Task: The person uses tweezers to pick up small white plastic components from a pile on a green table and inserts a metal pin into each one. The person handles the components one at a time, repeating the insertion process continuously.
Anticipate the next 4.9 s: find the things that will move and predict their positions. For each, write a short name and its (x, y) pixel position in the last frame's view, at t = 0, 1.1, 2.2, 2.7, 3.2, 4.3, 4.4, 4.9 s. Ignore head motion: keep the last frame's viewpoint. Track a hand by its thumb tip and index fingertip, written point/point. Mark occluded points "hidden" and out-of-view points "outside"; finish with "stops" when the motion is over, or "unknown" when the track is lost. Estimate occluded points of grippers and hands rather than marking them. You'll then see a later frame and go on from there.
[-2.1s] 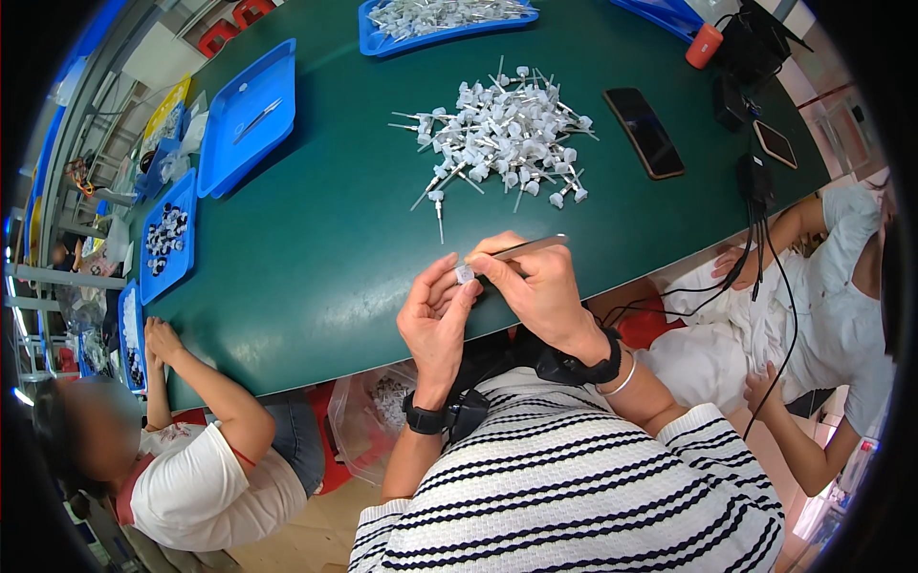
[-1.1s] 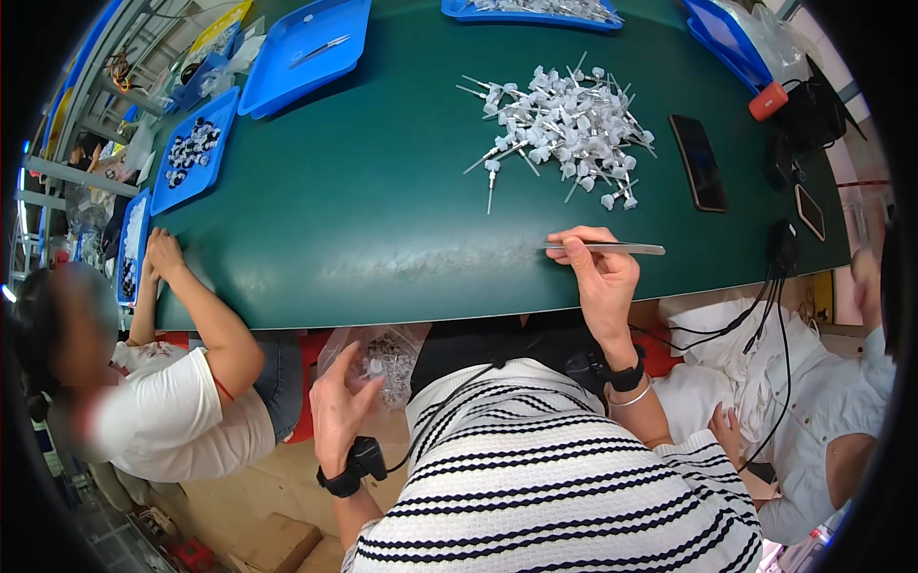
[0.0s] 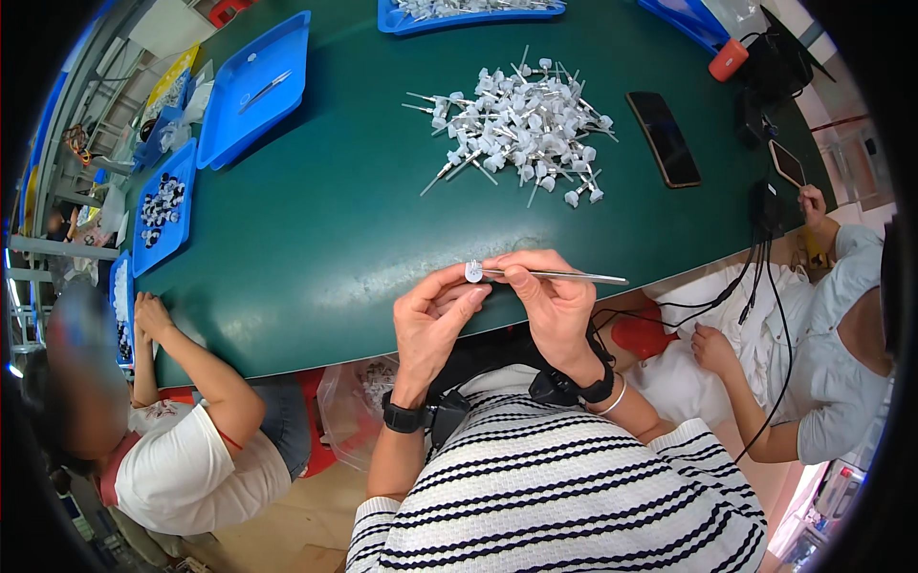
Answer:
metal tweezers: (554, 275) (551, 270) (543, 270) (546, 271) (539, 268) (515, 280) (512, 286) (541, 267)
white plastic component with metal pin: (473, 271) (475, 274) (472, 277) (470, 276) (468, 274) (460, 281) (454, 276) (461, 272)
right hand: (508, 272)/(500, 262) (500, 264)/(492, 263) (492, 268)/(489, 267) (494, 265)/(489, 265) (485, 263)/(483, 265) (471, 275)/(472, 270) (468, 275)/(469, 269) (487, 261)/(480, 257)

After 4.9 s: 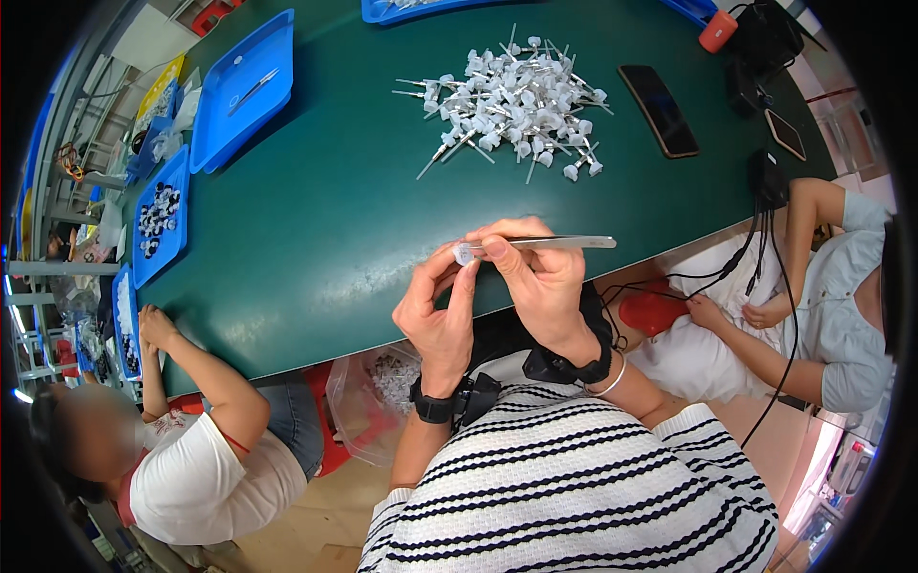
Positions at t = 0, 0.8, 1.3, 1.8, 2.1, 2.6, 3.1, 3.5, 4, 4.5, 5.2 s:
metal tweezers: (545, 242) (542, 239) (537, 239) (532, 242) (525, 237) (512, 234) (539, 237) (530, 243) (531, 246) (530, 249) (541, 235)

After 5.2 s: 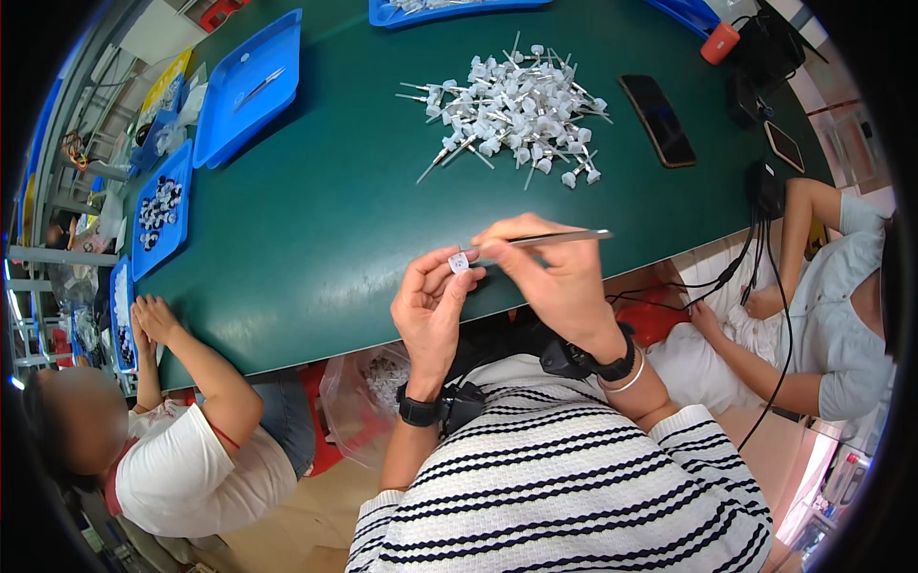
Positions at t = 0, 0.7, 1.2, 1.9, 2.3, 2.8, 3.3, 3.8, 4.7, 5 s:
metal tweezers: (538, 239) (529, 250) (557, 245) (561, 255) (525, 288) (519, 281) (575, 235) (585, 238) (565, 262) (559, 259)
white plastic component with metal pin: (459, 264) (463, 265) (453, 269) (433, 292) (443, 294) (432, 298) hidden hidden hidden hidden
white plastic component with metal pin: (442, 153) (442, 153) (442, 153) (442, 153) (442, 153) (442, 153) (442, 153) (441, 152) (484, 261) (480, 261)
left hand: (466, 274)/(454, 250) (470, 274)/(459, 250) (460, 277)/(449, 248) (438, 302)/(432, 277) (452, 307)/(440, 276) (439, 311)/(423, 284) (391, 299)/(386, 290) (429, 161)/(421, 159) (481, 273)/(479, 253) (481, 275)/(476, 252)
right hand: (485, 247)/(486, 245) (480, 257)/(477, 248) (513, 243)/(505, 240) (515, 258)/(503, 250) (468, 299)/(459, 288) (460, 288)/(453, 282) (531, 239)/(522, 231) (549, 240)/(541, 232) (510, 259)/(503, 248) (506, 256)/(499, 246)

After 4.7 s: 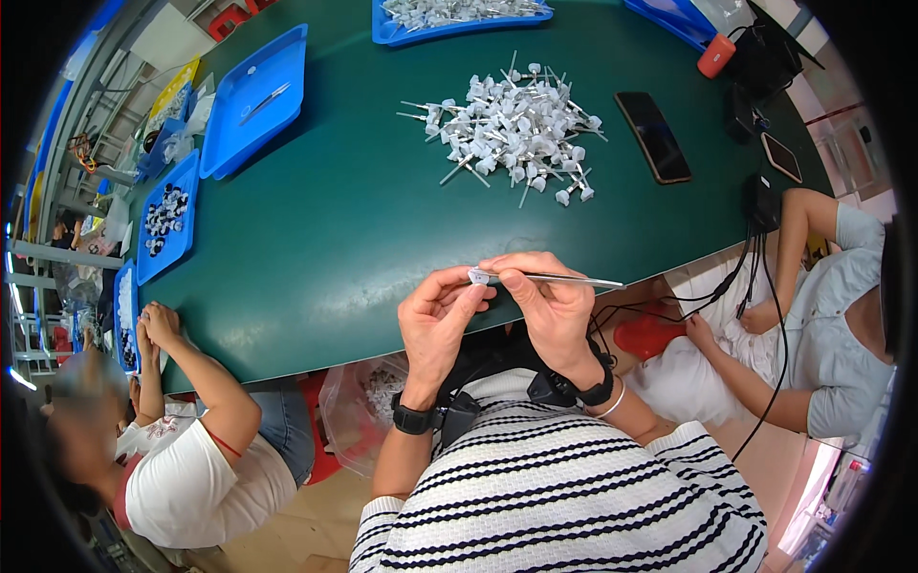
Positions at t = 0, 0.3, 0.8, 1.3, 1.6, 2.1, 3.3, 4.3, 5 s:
metal tweezers: (555, 278) (549, 275) (546, 270) (545, 268) (547, 269) (545, 268) (539, 265) stops
right hand: (502, 275)/(496, 264) (498, 272)/(492, 262) (497, 268)/(489, 262) (496, 267)/(490, 265) (497, 266)/(491, 264) (494, 268)/(490, 265) stops

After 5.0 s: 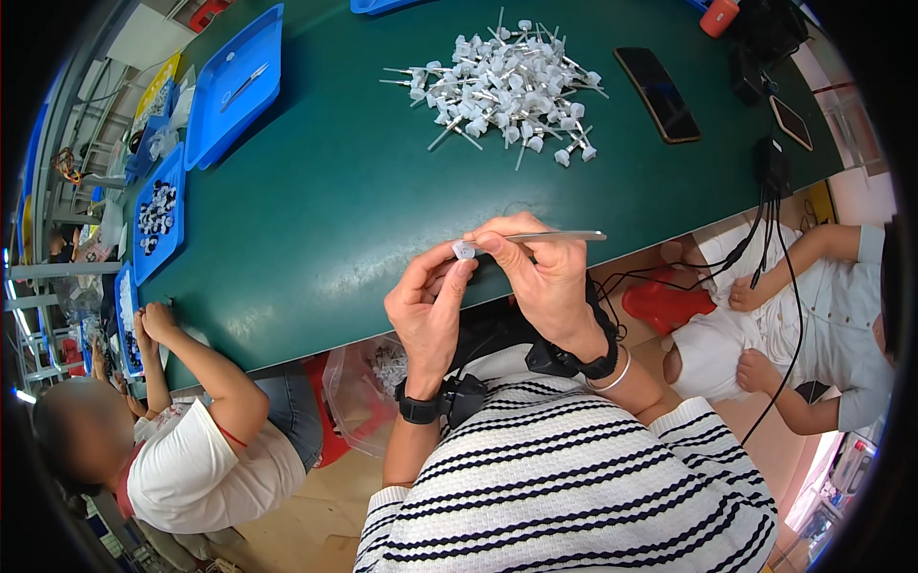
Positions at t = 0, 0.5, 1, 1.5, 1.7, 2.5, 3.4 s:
metal tweezers: (536, 236) (539, 236) (527, 230) (530, 234) (515, 240) (502, 236) (528, 239)
right hand: (481, 237)/(480, 235) (487, 238)/(487, 239) (479, 234)/(481, 232) (478, 236)/(480, 234) (469, 243)/(471, 240) (459, 242)/(463, 237) (473, 239)/(470, 229)

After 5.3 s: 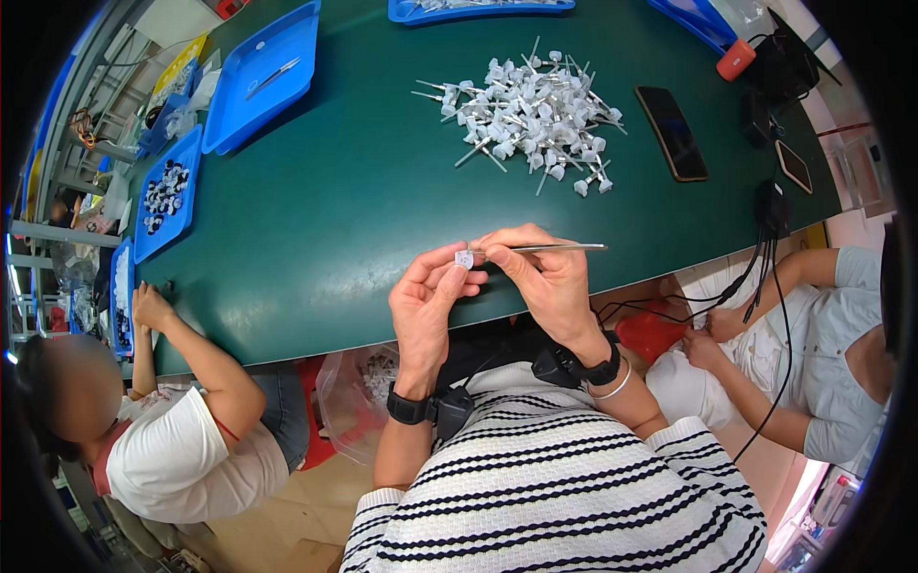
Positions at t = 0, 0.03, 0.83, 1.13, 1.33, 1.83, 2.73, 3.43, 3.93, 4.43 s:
metal tweezers: (538, 249) (538, 249) (539, 253) (583, 240) (572, 245) (574, 252) (570, 246) (565, 254) stops
white plastic component with metal pin: (463, 259) (463, 259) (467, 261) (474, 269) (471, 276) (466, 278) hidden hidden hidden hidden
white plastic component with metal pin: hidden hidden hidden hidden hidden hidden (443, 96) (475, 254) (488, 260) (489, 263)
white plastic component with metal pin: hidden hidden hidden hidden hidden hidden (443, 85) (419, 239) stops
left hand: (460, 266)/(462, 245) (460, 266)/(462, 245) (464, 269)/(463, 246) (473, 279)/(468, 248) (479, 291)/(468, 253) (470, 288)/(459, 261) (411, 104)/(415, 96) (471, 270)/(473, 250) (489, 275)/(485, 251) (491, 278)/(485, 256)
right hand: (493, 249)/(484, 244) (493, 249)/(484, 245) (492, 254)/(487, 249) (537, 234)/(525, 229) (532, 245)/(522, 239) (533, 249)/(523, 246) (532, 247)/(525, 244) (518, 251)/(507, 241) stops

